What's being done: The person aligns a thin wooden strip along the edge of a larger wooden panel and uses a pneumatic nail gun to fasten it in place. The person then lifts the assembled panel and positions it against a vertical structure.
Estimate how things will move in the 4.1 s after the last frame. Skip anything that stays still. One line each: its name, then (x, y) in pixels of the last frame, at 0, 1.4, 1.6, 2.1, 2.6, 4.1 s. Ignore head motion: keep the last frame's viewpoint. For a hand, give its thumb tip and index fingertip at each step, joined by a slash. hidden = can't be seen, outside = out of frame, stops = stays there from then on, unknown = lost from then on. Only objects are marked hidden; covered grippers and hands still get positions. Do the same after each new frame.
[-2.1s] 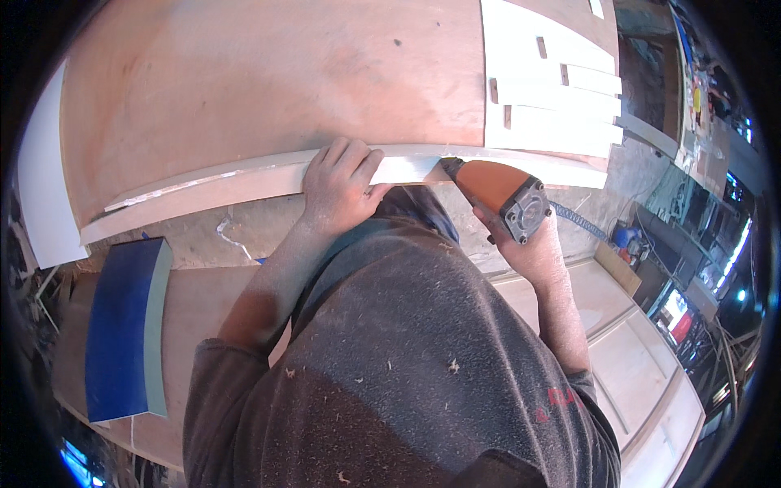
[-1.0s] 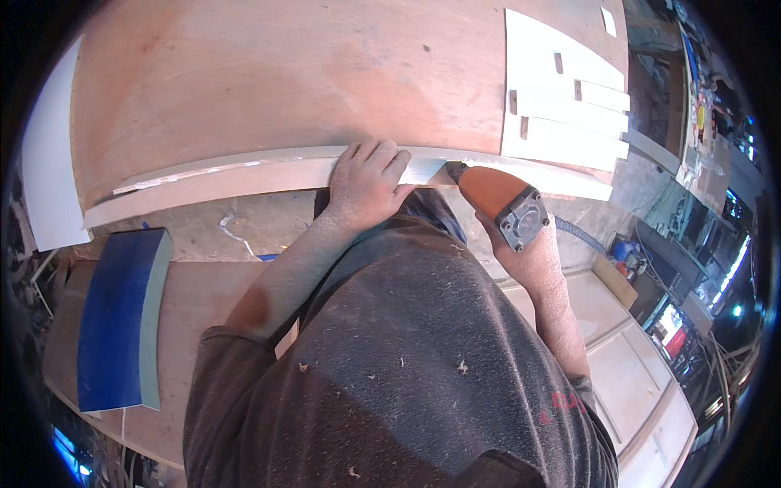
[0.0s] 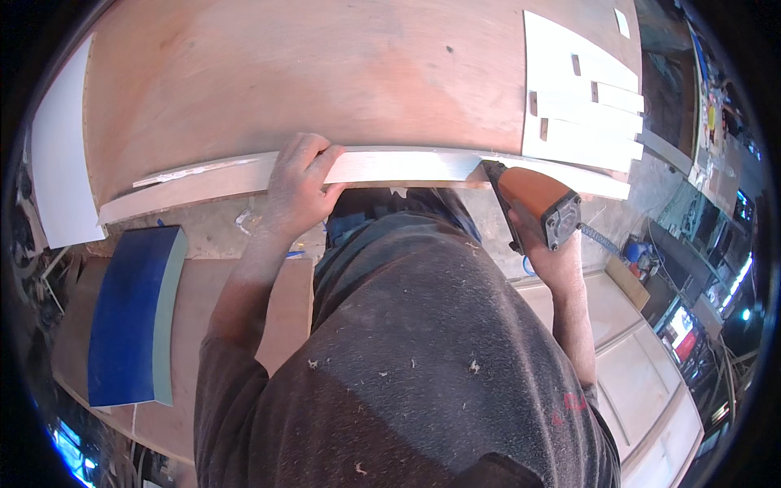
orange pneumatic nail gun: (536, 201) (482, 189) (456, 189) (524, 195) (545, 195) (531, 215)
long laminated wooden strip: (403, 166) (383, 165) (392, 164) (447, 157) (388, 156) (445, 164)
left hand: (342, 182)/(342, 151) (343, 184)/(344, 152) (337, 183)/(341, 150) (413, 172)/(422, 140) (320, 175)/(306, 120) (394, 183)/(397, 143)
right hand: (514, 215)/(524, 196) (471, 221)/(476, 194) (460, 224)/(473, 200) (517, 218)/(522, 209) (527, 208)/(534, 197) (516, 228)/(523, 217)

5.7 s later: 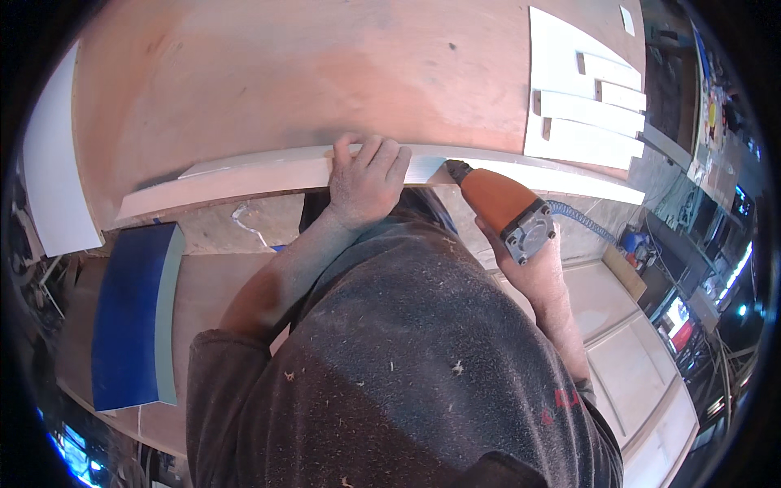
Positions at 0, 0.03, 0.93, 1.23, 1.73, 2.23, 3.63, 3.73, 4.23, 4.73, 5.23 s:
orange pneumatic nail gun: (502, 207) (498, 206) (493, 199) (497, 205) (470, 209) (447, 207) (442, 198) (445, 196) (409, 194) (385, 193) (382, 189)
long laminated wooden strip: (417, 165) (417, 165) (410, 160) (385, 161) (379, 163) (372, 162) (351, 162) (346, 161) (319, 164) (309, 163) (305, 160)
left hand: (398, 172)/(402, 153) (399, 171)/(402, 153) (385, 171)/(390, 140) (282, 183)/(280, 151) (280, 178)/(283, 156) (279, 178)/(284, 156) (287, 185)/(282, 158) (287, 187)/(281, 157) (290, 188)/(284, 157) (288, 185)/(289, 155) (290, 182)/(291, 153)
right hand: (485, 228)/(491, 208) (481, 226)/(487, 206) (480, 224)/(484, 205) (474, 220)/(480, 200) (448, 238)/(456, 212) (435, 240)/(443, 205) (426, 233)/(431, 202) (431, 233)/(435, 202) (394, 239)/(402, 204) (376, 234)/(382, 191) (377, 231)/(379, 187)

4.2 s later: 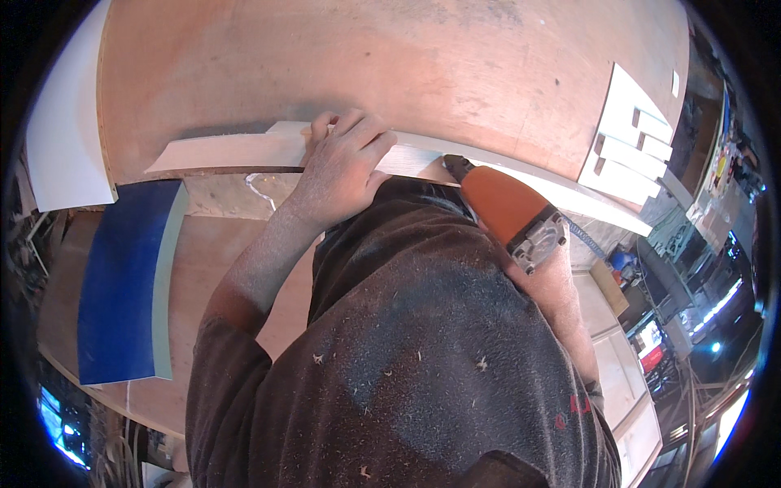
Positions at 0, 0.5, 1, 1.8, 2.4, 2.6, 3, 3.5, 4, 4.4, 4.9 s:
orange pneumatic nail gun: (509, 210) (495, 205) (492, 201) (490, 194) (522, 191) (525, 194) (495, 196) (494, 197) (494, 200) (490, 197) (487, 196)
long laminated wooden strip: (425, 159) (413, 154) (409, 150) (415, 156) (453, 151) (461, 151) (438, 146) (431, 143) (429, 141) stops
left hand: (384, 174)/(388, 142) (382, 170)/(392, 140) (385, 168)/(395, 139) (310, 167)/(315, 127) (342, 146)/(356, 119) (353, 147)/(366, 115) (364, 153)/(380, 122) (370, 154)/(382, 126) stops
right hand: (489, 246)/(499, 216) (480, 240)/(491, 203) (480, 237)/(488, 198) (480, 228)/(489, 200) (510, 221)/(514, 199) (511, 218)/(519, 194) (468, 214)/(483, 195) (467, 214)/(478, 195) (472, 218)/(482, 198) (462, 217)/(471, 196) (463, 214)/(472, 196)

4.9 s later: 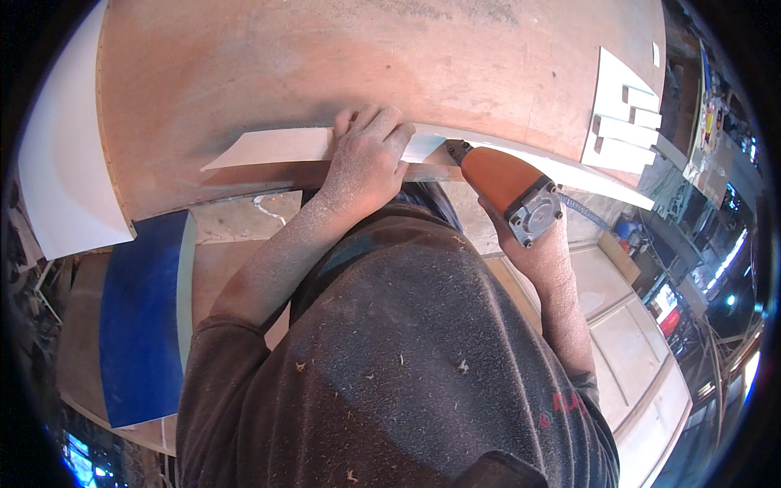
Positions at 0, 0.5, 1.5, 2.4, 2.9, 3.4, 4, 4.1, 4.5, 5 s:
orange pneumatic nail gun: (509, 188) (509, 190) (458, 181) (467, 198) (563, 248) (576, 265) (587, 271) (586, 274) (589, 270) (599, 276)
long laminated wooden strip: (445, 144) (447, 143) (414, 135) (491, 155) (521, 136) (516, 111) (567, 162) (571, 171) (578, 175) (596, 188)
left hand: (399, 159)/(409, 132) (353, 161)/(363, 127) (367, 159)/(372, 127) (345, 157)/(356, 124) (303, 118)/(309, 79) (287, 102)/(277, 70) (509, 143)/(526, 101) (530, 162)/(543, 115) (578, 188)/(596, 161) (599, 212)/(615, 200)
right hand: (490, 206)/(495, 189) (496, 218)/(499, 200) (446, 216)/(451, 179) (468, 231)/(472, 189) (538, 243)/(546, 229) (561, 261)/(563, 251) (570, 267)/(573, 261) (571, 269)/(574, 264) (575, 265)/(576, 263) (590, 273)/(591, 270)

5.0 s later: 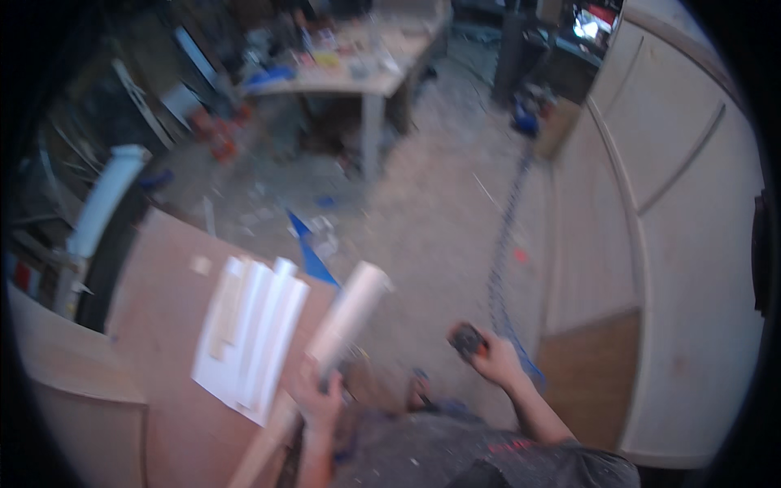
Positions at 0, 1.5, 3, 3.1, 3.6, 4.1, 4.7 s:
orange pneumatic nail gun: (466, 340) (443, 219) (249, 342) stops
long laminated wooden strip: (305, 384) (299, 381) (308, 410) (309, 412) (346, 350) (402, 257) (338, 220)
left hand: (337, 378)/(314, 360) (398, 289)/(406, 307) (341, 362)/(342, 369) (335, 365)/(334, 370) (341, 389)/(330, 368) (327, 364)/(324, 323) (301, 228)/(280, 211)
right hand: (464, 354)/(473, 335) (459, 227)/(445, 215) (316, 340)/(300, 337) (355, 320)/(335, 322) (436, 252)/(405, 250) (480, 164)/(462, 162) (487, 152)/(489, 148)

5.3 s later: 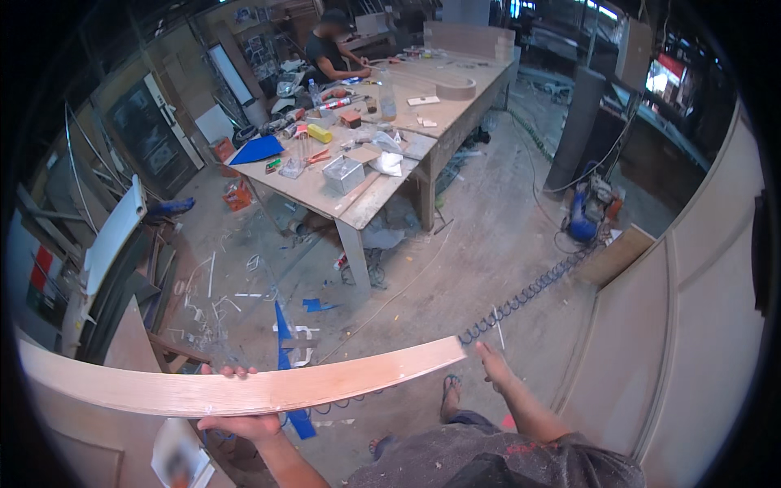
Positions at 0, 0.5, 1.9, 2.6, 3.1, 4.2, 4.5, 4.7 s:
long laminated wooden strip: (250, 393) (304, 377) (248, 350) (283, 360) (270, 358) (249, 286) (275, 266) hidden
left hand: (196, 430)/(205, 366) (211, 422)/(217, 366) (198, 367)/(207, 328) (274, 359)/(248, 350) (258, 346)/(242, 349) (256, 254)/(243, 270) (243, 231)/(234, 246) (244, 218)/(235, 232)
right hand: (476, 345)/(481, 344) (493, 319)/(480, 311) (495, 273)/(486, 246) (550, 174)/(541, 176) (467, 212)/(466, 216) (395, 147)/(393, 149) (401, 152)/(399, 155) (403, 150)/(402, 152)

